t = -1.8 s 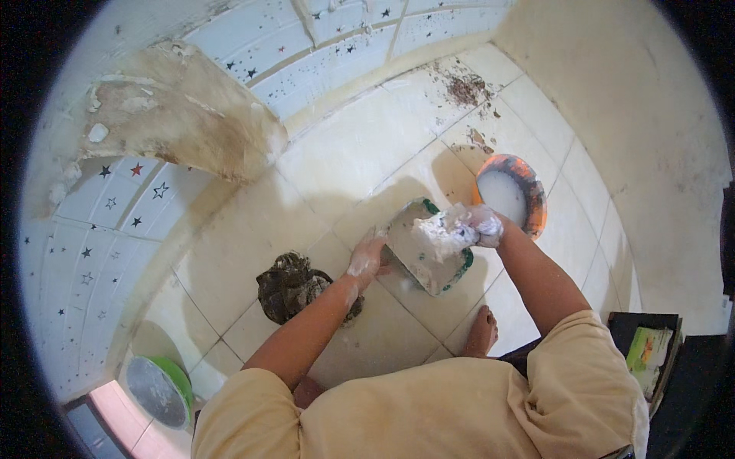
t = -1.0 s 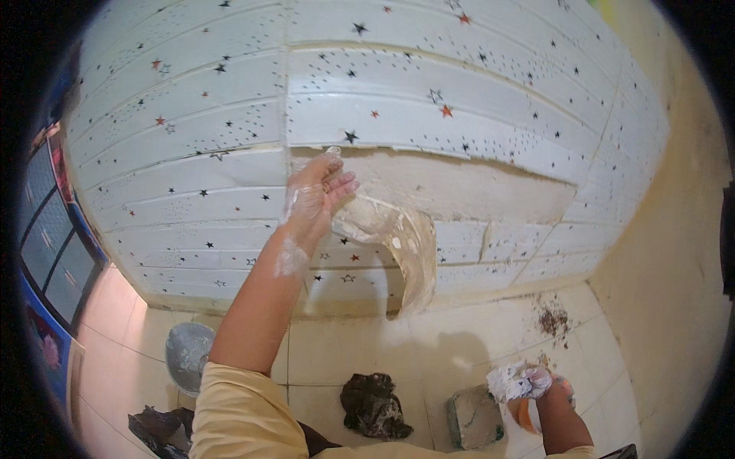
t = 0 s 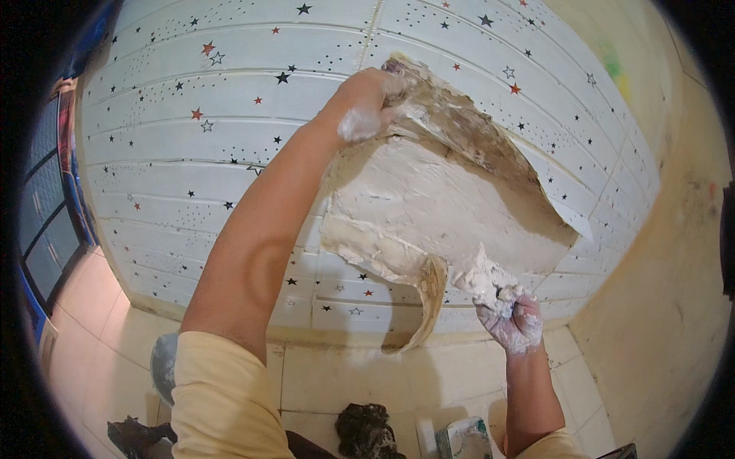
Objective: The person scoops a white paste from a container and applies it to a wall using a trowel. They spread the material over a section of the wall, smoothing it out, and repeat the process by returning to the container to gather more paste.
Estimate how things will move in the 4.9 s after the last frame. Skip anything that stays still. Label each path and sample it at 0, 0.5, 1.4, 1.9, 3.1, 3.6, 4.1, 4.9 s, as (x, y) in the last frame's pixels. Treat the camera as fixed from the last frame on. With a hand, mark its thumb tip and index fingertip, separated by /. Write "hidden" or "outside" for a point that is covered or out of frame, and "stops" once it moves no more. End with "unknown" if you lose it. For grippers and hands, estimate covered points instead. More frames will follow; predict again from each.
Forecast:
small flat trowel coated in white paste: (488, 283) (457, 209) (360, 183) (397, 204) (457, 192) (401, 206) (396, 207) (447, 154)
star-patterned wall covering panel: (482, 138) (487, 133) (489, 129) (487, 129) (483, 127) (484, 127) (485, 123) (479, 115)
left hand: (399, 113)/(409, 86) (384, 119)/(409, 92) (382, 122)/(411, 97) (374, 120)/(406, 96) (370, 116)/(405, 92) (370, 118)/(403, 93) (372, 118)/(405, 94) (368, 109)/(401, 94)
right hand: (512, 289)/(495, 273) (445, 233)/(458, 208) (349, 212)/(370, 177) (404, 221)/(407, 202) (466, 205)/(468, 199) (401, 238)/(401, 232) (419, 210)/(419, 195) (465, 164)/(474, 154)

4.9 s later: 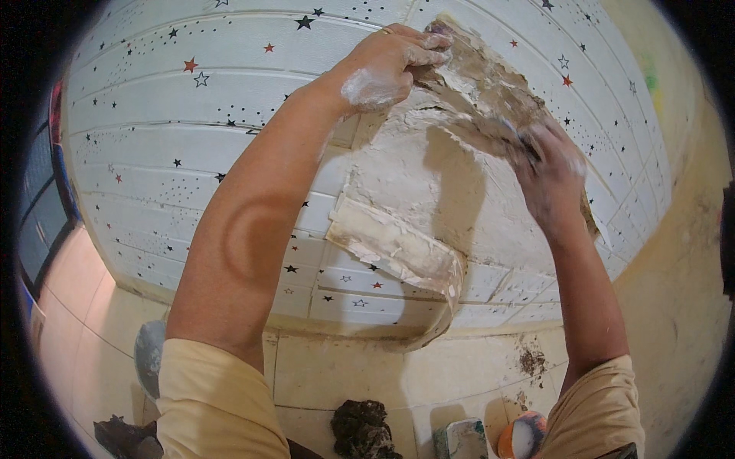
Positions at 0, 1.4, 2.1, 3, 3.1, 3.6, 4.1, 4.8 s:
small flat trowel coated in white paste: (494, 134) (430, 180) (427, 155) (449, 223) (463, 189) (445, 238) (427, 241) (407, 170)
star-patterned wall covering panel: (513, 98) (522, 112) (526, 117) (523, 120) (526, 125) (531, 128) (522, 119) (519, 111)
right hand: (513, 148)/(525, 138) (433, 219)/(440, 216) (423, 196)/(429, 192) (451, 248)/(457, 246) (459, 224)/(467, 222) (449, 265)/(451, 258) (447, 260)/(446, 247) (436, 172)/(446, 159)

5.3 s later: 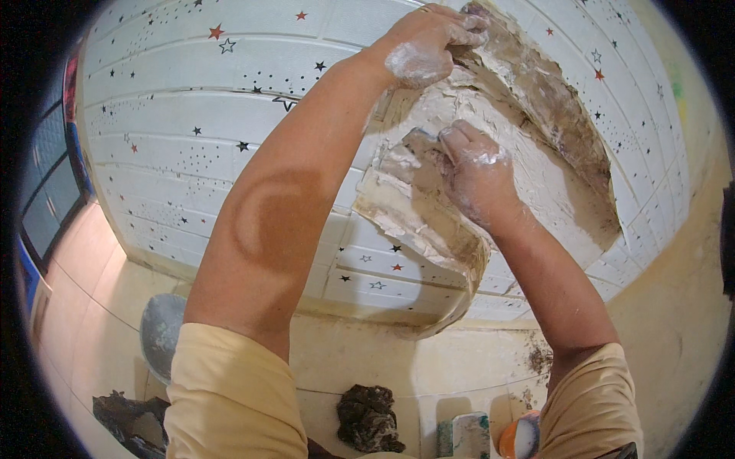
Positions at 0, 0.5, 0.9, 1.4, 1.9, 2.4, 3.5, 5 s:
small flat trowel coated in white paste: (413, 151) (416, 139) (458, 119) (527, 176) (472, 136) (483, 109) (496, 170) (506, 151)
star-patterned wall covering panel: (550, 101) (551, 99) (550, 98) (556, 103) (552, 101) (566, 108) (565, 104) (561, 94)
left hand: (436, 47)/(483, 36) (439, 47)/(486, 37) (427, 46)/(482, 34) (457, 56)/(481, 24) (478, 52)/(465, 28) (493, 42)/(461, 29) (492, 39)/(462, 30) (487, 34)/(479, 34)
right hand: (443, 158)/(448, 146) (447, 150)/(457, 139) (483, 138)/(492, 126) (533, 193)/(534, 186) (488, 160)/(493, 158) (501, 128)/(509, 123) (524, 198)/(532, 197) (531, 167)/(534, 154)

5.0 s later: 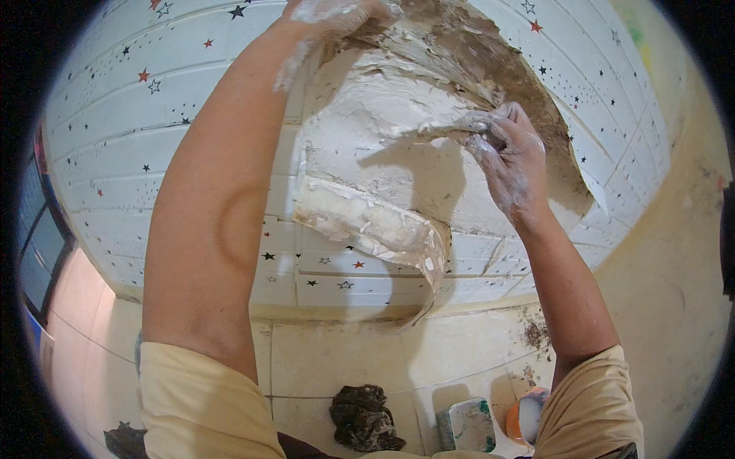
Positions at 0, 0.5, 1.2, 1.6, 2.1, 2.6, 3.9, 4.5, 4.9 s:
small flat trowel coated in white paste: (439, 129) (463, 104) (520, 157) (476, 160) (470, 127) (475, 138) (537, 168) (446, 97) (409, 109)
star-patterned wall covering panel: (488, 55) (488, 56) (492, 68) (501, 72) (492, 66) (496, 77) (489, 64) (491, 63) (493, 74)
right hand: (470, 140)/(471, 125) (487, 119)/(498, 119) (534, 163)/(534, 156) (482, 162)/(480, 162) (490, 142)/(496, 135) (493, 143)/(492, 138) (545, 167)/(543, 165) (456, 110)/(480, 96) (433, 123)/(451, 113)

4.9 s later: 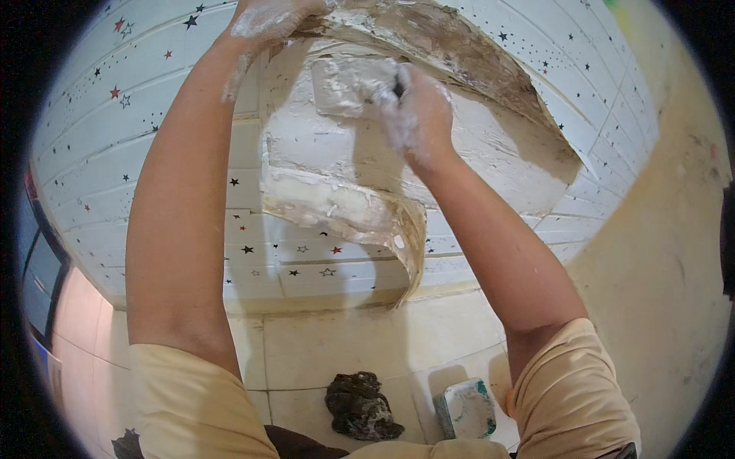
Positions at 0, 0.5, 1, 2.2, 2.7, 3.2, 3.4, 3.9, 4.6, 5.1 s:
small flat trowel coated in white paste: (356, 87) (521, 158) (489, 141) (421, 138) (498, 152) (545, 184) (482, 149) (365, 126) (525, 210) (443, 382)
star-patterned wall covering panel: (439, 40) (438, 44) (451, 55) (443, 59) (444, 60) (454, 63) (463, 65) (466, 65) hidden hidden
left hand: (323, 5)/(314, 12) (319, 6)/(313, 8) (294, 4)/(282, 3) (280, 10)/(271, 8) (282, 6)/(272, 6) (288, 9)/(282, 7) (295, 10)/(290, 5) (297, 14)/(290, 8) unknown
right hand: (381, 97)/(401, 86) (524, 156)/(524, 154) (491, 147)/(508, 144) (425, 159)/(430, 145) (501, 158)/(518, 156) (542, 181)/(557, 182) (475, 148)/(492, 148) (362, 145)/(384, 124) (534, 214)/(536, 208) (457, 379)/(459, 370)

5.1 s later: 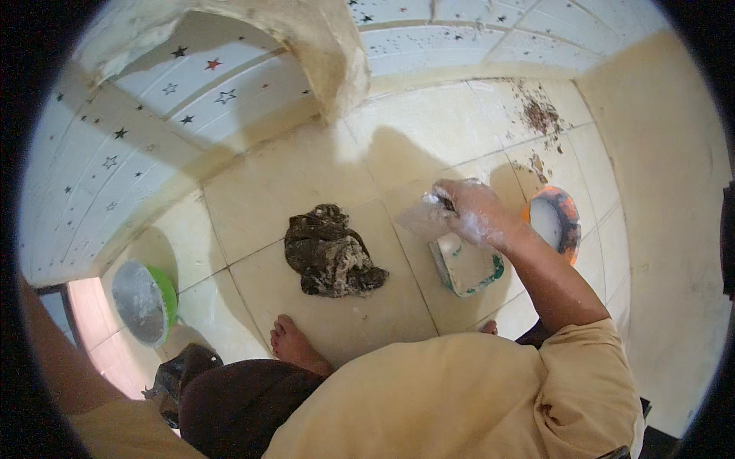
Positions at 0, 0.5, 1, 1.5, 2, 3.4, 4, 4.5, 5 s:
small flat trowel coated in white paste: (425, 215) (462, 243) (457, 247) (451, 251) (448, 259) (446, 249) (439, 237) (447, 244) (484, 224)
green rectangular paste container: (467, 263) (467, 263) (467, 263) (459, 244) (460, 239) (468, 237) (464, 234) (468, 232) (462, 234)
right hand: (445, 210)/(447, 195) (477, 242)/(475, 230) (469, 250)/(469, 247) (465, 261)/(464, 256) (458, 259)/(457, 253) (444, 242)/(442, 240) (439, 238)/(442, 222) (451, 232)/(446, 228) (505, 203)/(479, 200)

